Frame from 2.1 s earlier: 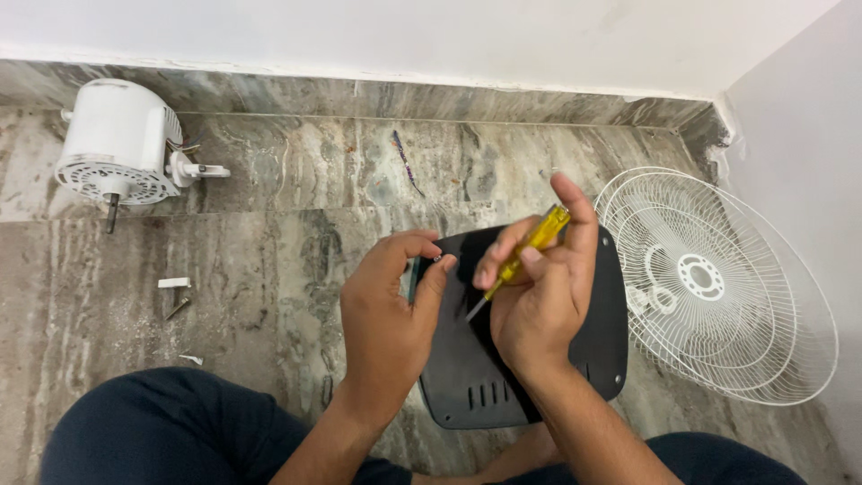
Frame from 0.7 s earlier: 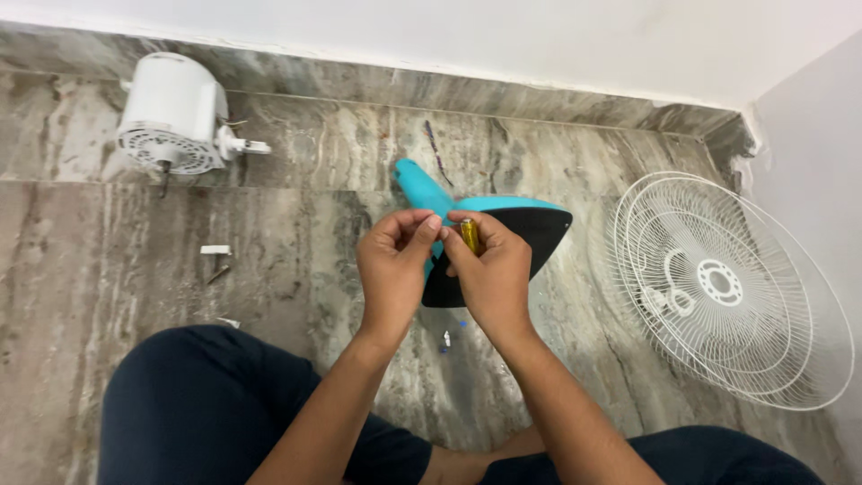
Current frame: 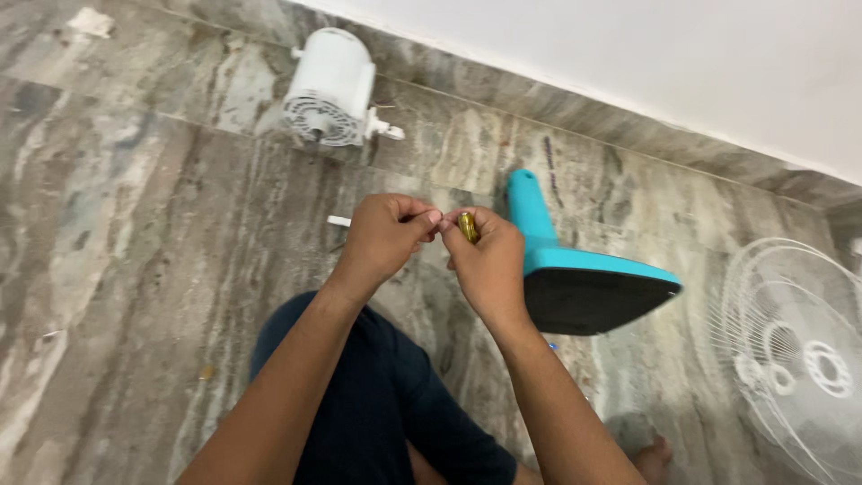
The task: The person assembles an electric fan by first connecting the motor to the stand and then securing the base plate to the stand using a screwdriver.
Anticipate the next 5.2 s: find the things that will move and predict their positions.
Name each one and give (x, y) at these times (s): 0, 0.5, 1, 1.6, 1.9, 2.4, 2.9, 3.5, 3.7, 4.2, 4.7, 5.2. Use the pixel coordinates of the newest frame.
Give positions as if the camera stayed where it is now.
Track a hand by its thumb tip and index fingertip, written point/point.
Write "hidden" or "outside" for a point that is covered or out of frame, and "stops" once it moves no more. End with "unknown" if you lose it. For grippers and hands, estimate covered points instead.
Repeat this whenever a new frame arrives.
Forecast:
yellow-handled screwdriver: (467, 226) (401, 213) (386, 206) (514, 180) (646, 284) (748, 302) (763, 287) (824, 225) (781, 184) (776, 208) (769, 204) (765, 203)
teal fan stand with black base plate: (579, 273) (579, 273) (579, 273) (579, 273) (579, 273) (538, 257) (568, 277) (693, 320) (687, 312) (680, 310) (672, 313) (668, 311)
small silver screw: (443, 218) (379, 216) (363, 207) hidden hidden hidden hidden hidden hidden hidden hidden hidden
small silver screw: hidden hidden hidden hidden hidden hidden (735, 289) (827, 252) (814, 237) (796, 222) (814, 227) (814, 227)
left hand: (437, 215)/(439, 221) (353, 203)/(352, 200) (354, 214)/(356, 204) (487, 190)/(484, 171) (615, 256)/(617, 234) (648, 285)/(664, 273) (638, 271)/(665, 231) (715, 254)/(714, 205) (708, 240)/(701, 191) (696, 228)/(691, 179) (678, 231)/(680, 184) (679, 232)/(681, 187)
right hand: (443, 224)/(444, 229) (384, 215)/(384, 219) (375, 208)/(375, 204) (493, 179)/(480, 183) (678, 232)/(649, 253) (800, 278)/(757, 288) (819, 272)/(770, 274) (826, 217)/(834, 206) (783, 186)/(782, 174) (752, 200)/(780, 194) (735, 199)/(774, 190) (734, 195)/(769, 187)

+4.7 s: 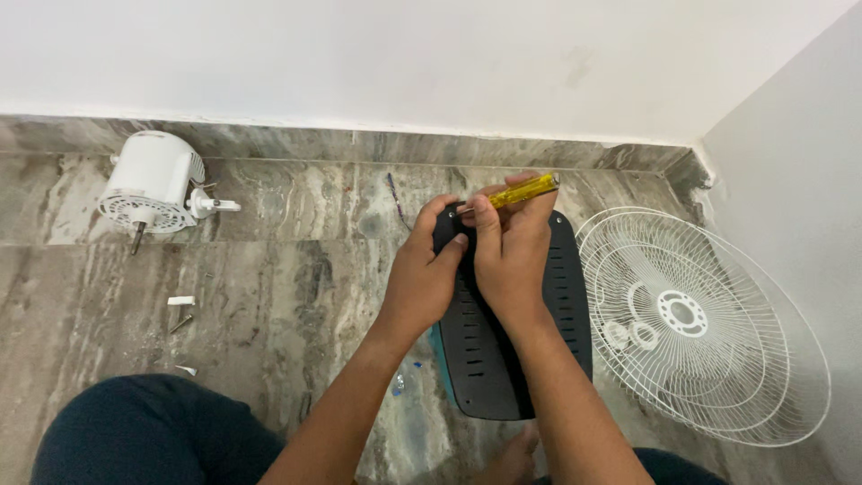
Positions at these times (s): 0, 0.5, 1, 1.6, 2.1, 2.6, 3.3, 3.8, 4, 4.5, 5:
yellow-handled screwdriver: (509, 195) (507, 195) (515, 191) (528, 188) (523, 195) (520, 192) (532, 195) (535, 195) (532, 193) (536, 205) (536, 199)
teal fan stand with black base plate: (509, 313) (507, 311) (514, 316) (519, 316) (516, 314) (515, 314) (522, 319) stops
small silver screw: (451, 213) (451, 213) (451, 213) (451, 213) (473, 216) (471, 214) (485, 220) stops
left hand: (460, 239)/(451, 196) (462, 239)/(455, 198) (477, 245)/(465, 199) (474, 242)/(468, 203) (472, 239)/(468, 200) (471, 239)/(470, 202) (486, 247)/(480, 204) stops
right hand: (482, 199)/(508, 182) (479, 196)/(506, 180) (480, 194)/(509, 171) (491, 200)/(597, 156) (507, 197)/(565, 165) (506, 199)/(561, 160) (512, 193)/(576, 166) (524, 199)/(584, 164) (523, 202)/(584, 160) (522, 204)/(584, 174) (522, 209)/(593, 174)

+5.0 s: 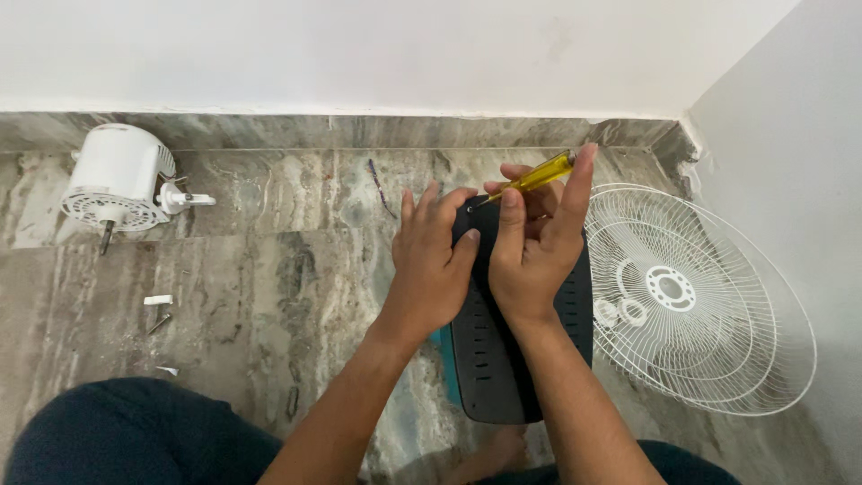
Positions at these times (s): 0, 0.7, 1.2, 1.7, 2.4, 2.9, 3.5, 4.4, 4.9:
right hand: (509, 193)/(584, 154) (511, 196)/(581, 165) (512, 200)/(575, 168) (508, 201)/(581, 167) (509, 202)/(580, 164) (503, 200)/(584, 166) (509, 197)/(584, 163) (516, 200)/(598, 165) (510, 197)/(587, 164)

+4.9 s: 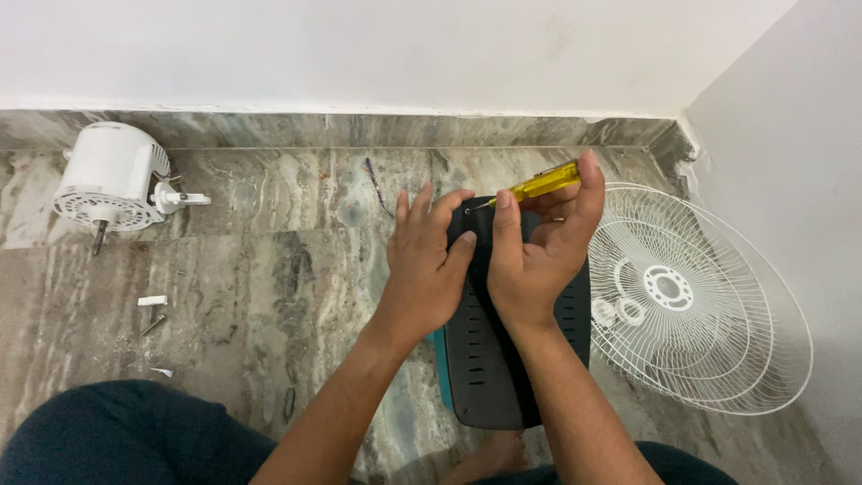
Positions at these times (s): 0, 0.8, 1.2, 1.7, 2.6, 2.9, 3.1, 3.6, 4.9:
right hand: (507, 198)/(584, 164) (522, 204)/(598, 173) (521, 198)/(602, 165) (519, 200)/(598, 167) (511, 209)/(587, 167) stops

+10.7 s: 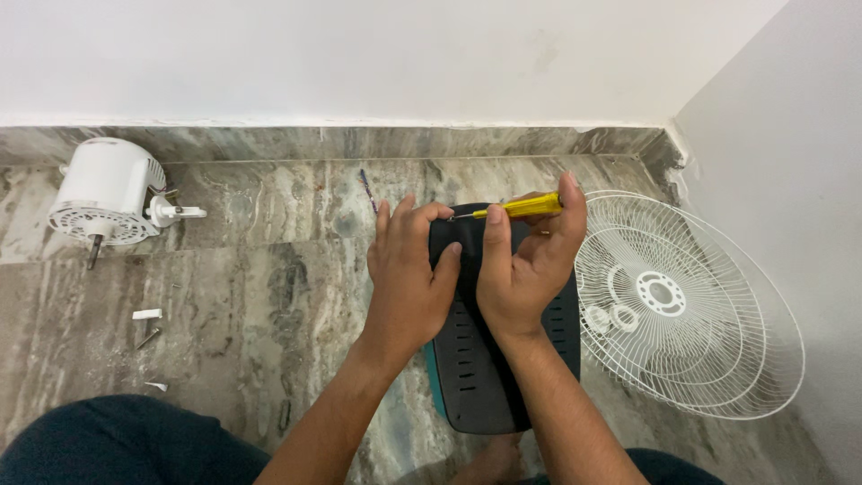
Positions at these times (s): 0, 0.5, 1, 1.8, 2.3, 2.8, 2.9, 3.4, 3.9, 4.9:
yellow-handled screwdriver: (509, 209) (512, 210) (512, 213) (529, 215) (538, 215) (524, 239) (521, 246) (504, 260) (490, 260) (272, 272)
teal fan stand with black base plate: (501, 321) (501, 321) (500, 320) (503, 321) (496, 321) (483, 333) (480, 331) (451, 291) (441, 279) (441, 279)
small silver screw: (451, 218) (451, 220) (451, 220) (460, 219) (457, 219) (439, 249) (436, 256) (428, 268) (421, 278) (147, 273)
left hand: (455, 250)/(446, 211) (456, 250)/(446, 211) (454, 249)/(445, 208) (462, 243)/(456, 210) (460, 224)/(454, 212) (431, 245)/(429, 235) (428, 255)/(428, 246) (426, 278)/(425, 271) (418, 281)/(414, 273) (144, 279)/(143, 272)
right hand: (498, 215)/(565, 180) (498, 216)/(570, 183) (496, 221)/(570, 180) (511, 220)/(566, 172) (522, 220)/(571, 182) (515, 240)/(554, 202) (507, 250)/(548, 210) (500, 259)/(524, 227) (478, 261)/(490, 234) (236, 291)/(239, 283)

